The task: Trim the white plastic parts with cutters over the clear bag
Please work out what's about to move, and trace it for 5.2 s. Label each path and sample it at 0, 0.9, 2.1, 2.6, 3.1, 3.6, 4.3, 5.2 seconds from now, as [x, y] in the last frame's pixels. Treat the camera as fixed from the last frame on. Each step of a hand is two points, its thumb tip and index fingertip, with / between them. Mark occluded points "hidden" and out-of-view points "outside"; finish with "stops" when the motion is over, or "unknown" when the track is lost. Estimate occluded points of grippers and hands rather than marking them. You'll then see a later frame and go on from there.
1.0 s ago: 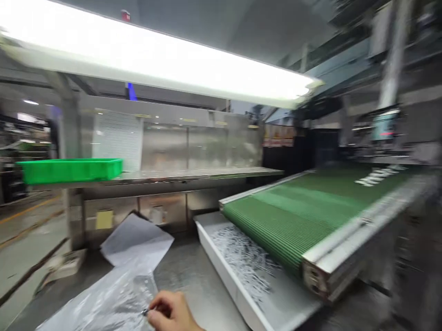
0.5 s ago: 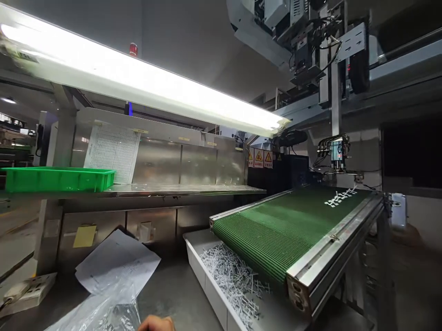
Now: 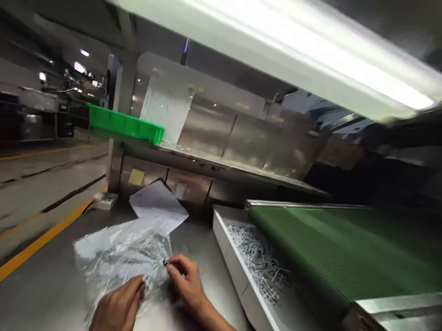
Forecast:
small metal cutters: [166, 263] [161, 274] [158, 278] [158, 277] [160, 273] [158, 273] [164, 272] [161, 274]
white plastic sprue: hidden [150, 285] [155, 293] [157, 293] [158, 288] [150, 290] [161, 289] [159, 289]
right hand: [167, 265]/[166, 267] [164, 276]/[162, 275] [160, 279]/[158, 279] [159, 273]/[159, 283] [161, 273]/[159, 276] [160, 275]/[159, 277] [163, 272]/[161, 275] [163, 276]/[161, 274]

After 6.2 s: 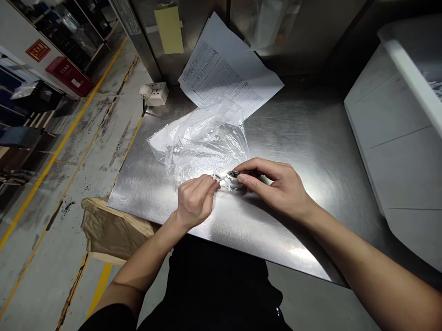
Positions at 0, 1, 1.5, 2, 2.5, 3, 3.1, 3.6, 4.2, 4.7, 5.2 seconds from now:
small metal cutters: [234, 174] [229, 178] [229, 180] [227, 181] [231, 177] [233, 173] [235, 171] [237, 170] [236, 171] [231, 178] [229, 176]
left hand: [215, 183]/[219, 191] [213, 178]/[217, 181] [212, 179]/[216, 183] [212, 179]/[215, 185] [214, 179]/[217, 183] [218, 185]/[223, 190] [219, 184]/[222, 191] [222, 186]/[223, 184] [209, 178]/[210, 188] [211, 180]/[211, 190] [214, 177]/[217, 183]
right hand: [238, 176]/[234, 174] [232, 175]/[230, 179] [233, 181]/[231, 181] [230, 182]/[228, 182] [231, 176]/[232, 181] [236, 174]/[233, 173] [237, 173]/[235, 171] [239, 172]/[237, 169] [238, 174]/[236, 171] [233, 181]/[230, 179] [232, 177]/[229, 178]

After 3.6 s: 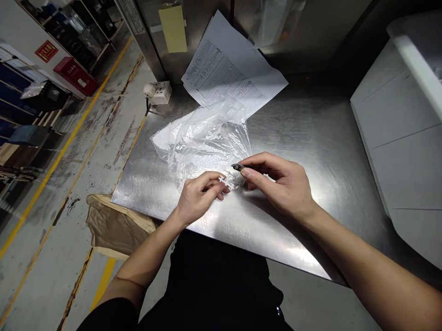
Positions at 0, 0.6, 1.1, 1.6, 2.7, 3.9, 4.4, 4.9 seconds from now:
small metal cutters: [238, 167] [237, 169] [232, 175] [230, 174] [227, 177] [237, 169] hidden hidden
left hand: [223, 184]/[224, 182] [210, 176]/[211, 186] [212, 177]/[212, 188] [215, 174]/[218, 180] [213, 174]/[216, 177] [88, 222]/[87, 212] outside outside
right hand: [240, 169]/[238, 166] [239, 171]/[237, 168] [234, 178]/[231, 176] [233, 174]/[231, 176] [229, 177]/[229, 180] [237, 172]/[238, 173] unknown

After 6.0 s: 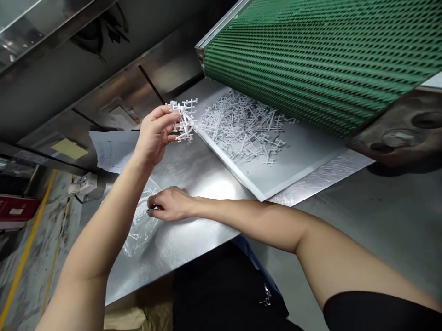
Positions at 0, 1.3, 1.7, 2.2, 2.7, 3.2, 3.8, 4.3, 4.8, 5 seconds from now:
small metal cutters: [152, 208] [156, 211] [156, 213] [156, 213] [156, 213] stops
bunch of white plastic sprues: [182, 120] [201, 169] [199, 162] [189, 137] [186, 145] [178, 150] [176, 148] [187, 147] [187, 153] [183, 154]
left hand: [184, 114]/[184, 115] [202, 171]/[201, 165] [197, 152]/[198, 155] [176, 139]/[180, 141] [179, 144]/[178, 143] [172, 149]/[167, 149] [171, 147]/[168, 140] [175, 146]/[179, 137] [177, 147]/[180, 141] [178, 146]/[181, 137]
right hand: [150, 212]/[152, 210] [153, 216]/[155, 212] [154, 216]/[156, 215] [154, 217]/[157, 214] stops

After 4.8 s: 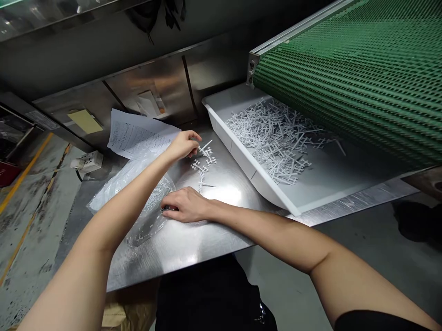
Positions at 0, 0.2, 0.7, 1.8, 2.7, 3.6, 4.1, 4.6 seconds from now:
small metal cutters: [166, 209] [167, 210] [168, 209] [167, 211] hidden [158, 192] [159, 196] [162, 195]
white plastic sprue: [204, 182] [204, 182] [204, 182] [204, 182] hidden hidden [170, 208] [165, 209]
left hand: [199, 144]/[203, 138] [200, 143]/[204, 135] [192, 152]/[196, 153] [206, 131]/[199, 144] [205, 182]/[206, 183] unknown
right hand: [164, 213]/[165, 210] [164, 214]/[165, 211] [164, 214]/[165, 211] [164, 215]/[165, 211] [163, 217]/[159, 204] [157, 193]/[160, 191] [158, 199]/[160, 196] [162, 197]/[165, 195]

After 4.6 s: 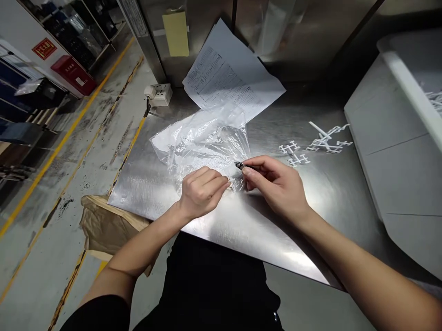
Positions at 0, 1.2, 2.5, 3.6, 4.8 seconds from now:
small metal cutters: [240, 165] [233, 176] [232, 177] [236, 173] [234, 177]
white plastic sprue: [234, 183] [235, 186] [236, 187] [228, 178] [226, 178]
left hand: [229, 181]/[228, 184] [232, 187]/[229, 190] [231, 186]/[226, 193] [220, 174]/[219, 183] [220, 174]/[221, 177]
right hand: [242, 169]/[241, 167] [235, 176]/[234, 179] [235, 179]/[233, 181] [240, 175]/[237, 175] [237, 178]/[235, 179]

